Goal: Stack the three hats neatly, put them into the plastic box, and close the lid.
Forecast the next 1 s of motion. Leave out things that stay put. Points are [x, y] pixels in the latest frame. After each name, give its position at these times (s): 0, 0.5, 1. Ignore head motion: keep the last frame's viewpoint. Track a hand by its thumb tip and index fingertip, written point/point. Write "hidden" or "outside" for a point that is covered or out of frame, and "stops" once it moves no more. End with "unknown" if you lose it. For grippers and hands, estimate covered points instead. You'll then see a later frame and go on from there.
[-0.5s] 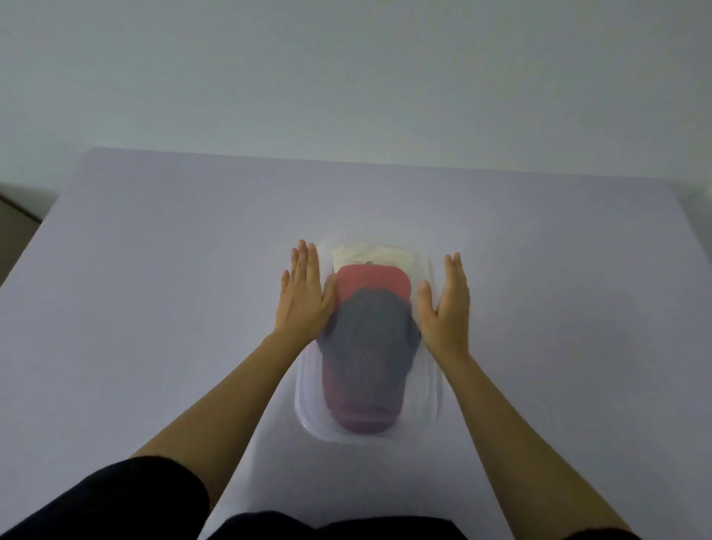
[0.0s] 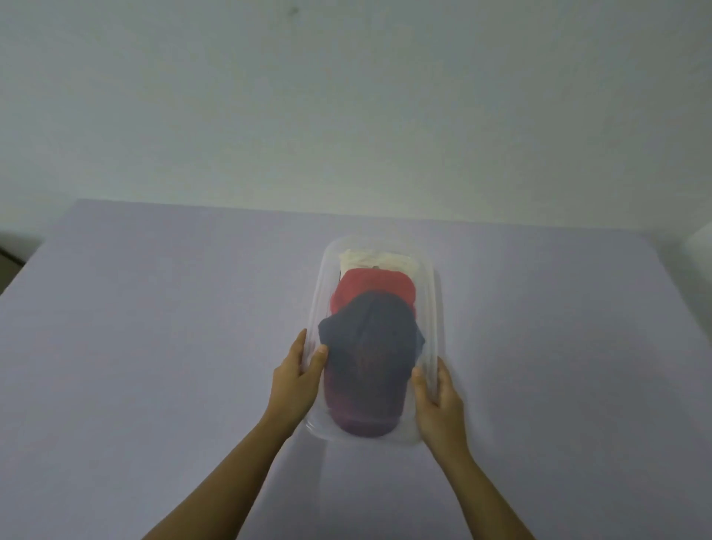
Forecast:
clear lidded plastic box of hats: [373, 337] [395, 271] [395, 261]
left hand: [326, 338]/[311, 324] [356, 268]/[340, 266] [358, 249]/[331, 236]
right hand: [416, 365]/[434, 351] [436, 284]/[448, 277] [437, 269]/[457, 255]

